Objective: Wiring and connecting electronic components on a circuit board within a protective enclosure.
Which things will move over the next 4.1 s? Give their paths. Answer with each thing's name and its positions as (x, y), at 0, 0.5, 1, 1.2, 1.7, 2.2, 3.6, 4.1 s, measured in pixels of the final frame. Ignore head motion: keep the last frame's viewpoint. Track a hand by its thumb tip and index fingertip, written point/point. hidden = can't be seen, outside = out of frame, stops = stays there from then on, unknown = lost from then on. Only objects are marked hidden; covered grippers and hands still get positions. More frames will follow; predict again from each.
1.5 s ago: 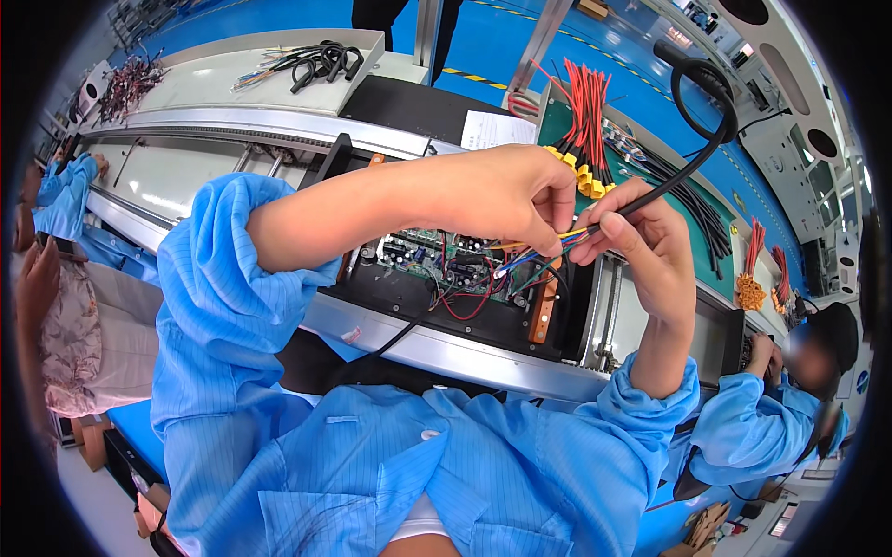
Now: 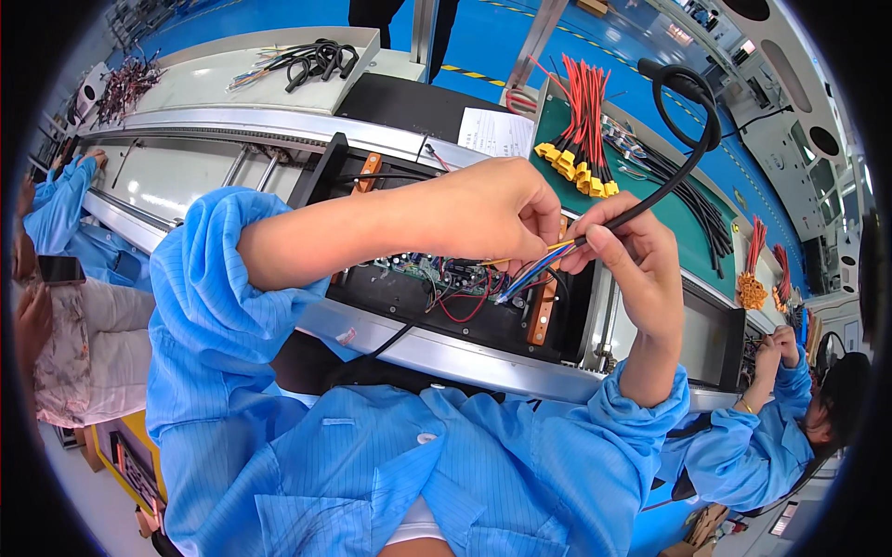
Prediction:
knotted black cable with colored wire ends: (686, 168) (691, 166) (703, 179) (702, 181) (685, 168) (648, 165) (574, 179) (575, 114)
left hand: (530, 262)/(535, 268) (538, 250)/(536, 257) (545, 251)/(543, 260) (539, 259)/(537, 269) (533, 276)/(530, 277) (527, 284)/(530, 274) (559, 200)/(561, 197) (574, 204)/(564, 208)
right hand: (591, 233)/(583, 224) (588, 235)/(581, 224) (593, 230)/(586, 223) (594, 231)/(587, 224) (579, 239)/(574, 232) (579, 238)/(572, 233) (568, 242)/(558, 254) (582, 256)/(591, 246)

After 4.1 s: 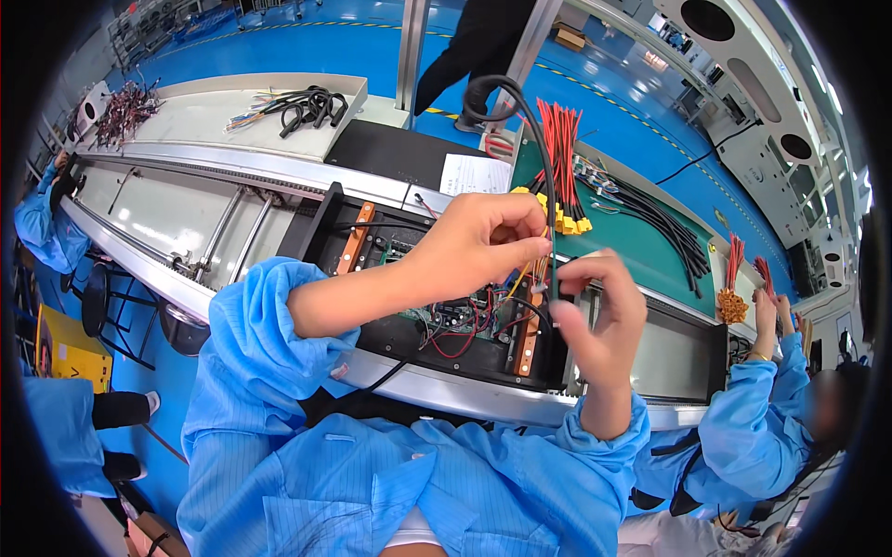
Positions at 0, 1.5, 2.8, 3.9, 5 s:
knotted black cable with colored wire ends: (545, 167) (573, 369) (594, 358) (539, 364) (521, 366)
left hand: (545, 248)/(537, 251) (516, 239)/(513, 230) (503, 330)/(522, 317) (479, 360)/(498, 338) (474, 365)/(497, 344)
right hand: (555, 293)/(562, 283) (593, 288)/(580, 262) (601, 274)/(598, 274) (510, 315)/(508, 306) (512, 327)/(504, 313)

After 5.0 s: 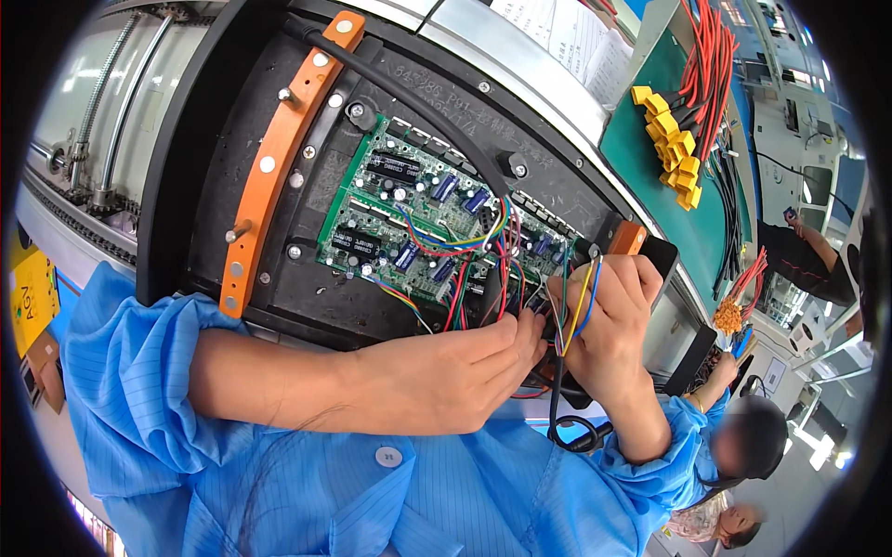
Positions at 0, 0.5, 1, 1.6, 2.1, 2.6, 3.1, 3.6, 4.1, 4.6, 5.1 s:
knotted black cable with colored wire ends: (556, 390) (559, 381) (562, 381) (558, 385) (560, 374) (561, 371) (570, 382) (567, 380) (569, 381) (565, 380) (575, 389)
left hand: (491, 363)/(533, 337) (488, 365)/(528, 338) (493, 359)/(530, 334) (494, 358)/(528, 334) (501, 364)/(541, 333) (502, 359)/(544, 310) (497, 359)/(537, 316) (494, 355)/(531, 314) (495, 356)/(526, 315) (495, 357)/(524, 314) (577, 310)/(595, 283)
right hand: (558, 309)/(559, 290) (556, 301)/(562, 292) (564, 285)/(570, 283) (561, 283)/(568, 285) (558, 272)/(562, 276) (561, 272)/(560, 275) (593, 307)/(591, 283) (594, 357)/(610, 320) (561, 344)/(587, 294) (567, 339)/(585, 309) (587, 330)/(586, 305)

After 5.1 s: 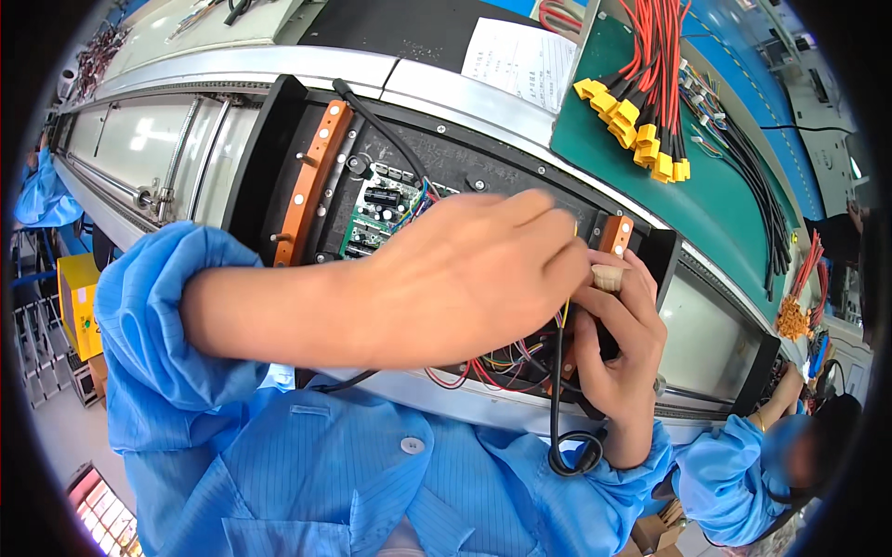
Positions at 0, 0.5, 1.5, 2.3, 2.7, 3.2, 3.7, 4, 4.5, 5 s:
knotted black cable with colored wire ends: (556, 383) (557, 382) (568, 378) (563, 379) (573, 367) (607, 339) (605, 339) stops
left hand: (534, 292)/(549, 264) (525, 286)/(531, 275) (530, 279)/(531, 275) (528, 285)/(537, 281) (541, 270)/(536, 266) (554, 225)/(552, 232) (559, 222)/(562, 228) (557, 222)/(562, 234) (551, 225)/(545, 231) (543, 230)/(544, 233)
right hand: (577, 327)/(568, 298) (586, 317)/(576, 290) (578, 284)/(576, 266) (569, 288)/(568, 273) (572, 282)/(561, 267) (586, 270)/(582, 255) (586, 262)/(583, 253) (584, 264)/(582, 254) (581, 256)/(579, 246) (581, 260)/(576, 250)

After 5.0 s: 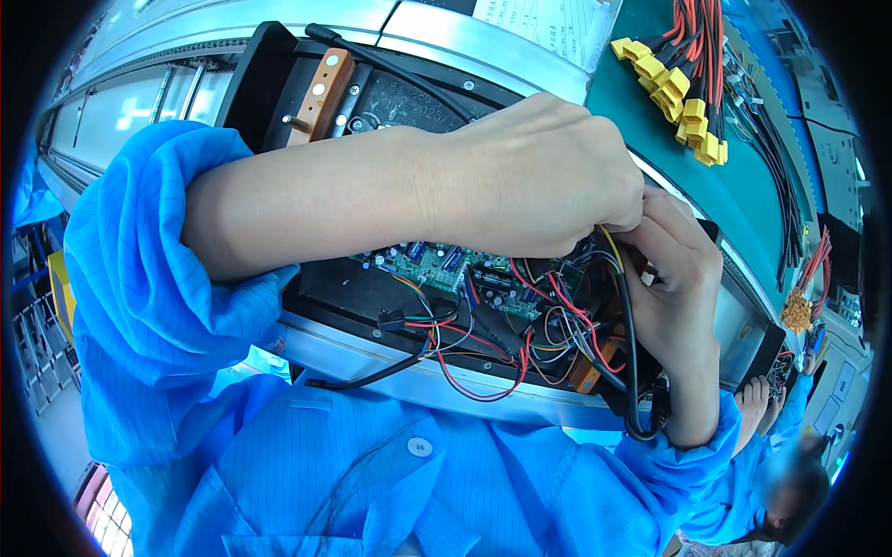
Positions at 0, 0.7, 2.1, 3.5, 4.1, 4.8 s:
knotted black cable with colored wire ends: (630, 337) (621, 346) (614, 372) (703, 334) (709, 300) (707, 293)
left hand: (573, 209)/(574, 213) (565, 201)/(570, 211) (577, 259)/(581, 265) (579, 251)/(592, 251) (591, 234)/(594, 232) (590, 233)/(609, 236)
right hand: (611, 245)/(609, 235) (609, 255)/(600, 236) (603, 414)/(624, 391) (728, 308)/(780, 277) (741, 248)/(786, 223) (737, 245)/(775, 225)

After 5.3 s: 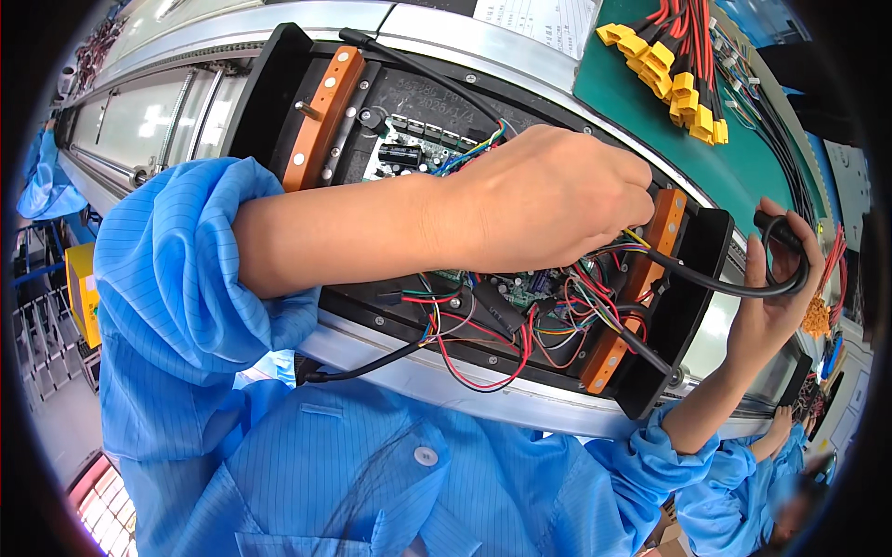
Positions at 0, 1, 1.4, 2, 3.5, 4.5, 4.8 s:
knotted black cable with colored wire ends: (722, 287) (720, 288) (728, 300) (709, 277) (712, 276) (714, 282) (708, 274)
left hand: (591, 221)/(611, 215) (590, 218)/(611, 215) (602, 228)/(622, 226) (562, 196)/(572, 188) (576, 197)/(572, 193) (572, 189)/(565, 193) (571, 202)/(558, 191)
right hand: (748, 238)/(788, 213) (749, 241)/(792, 215) (758, 252)/(802, 230) (735, 233)/(776, 206) (737, 236)/(780, 210) (745, 226)/(798, 194) (735, 226)/(786, 188)

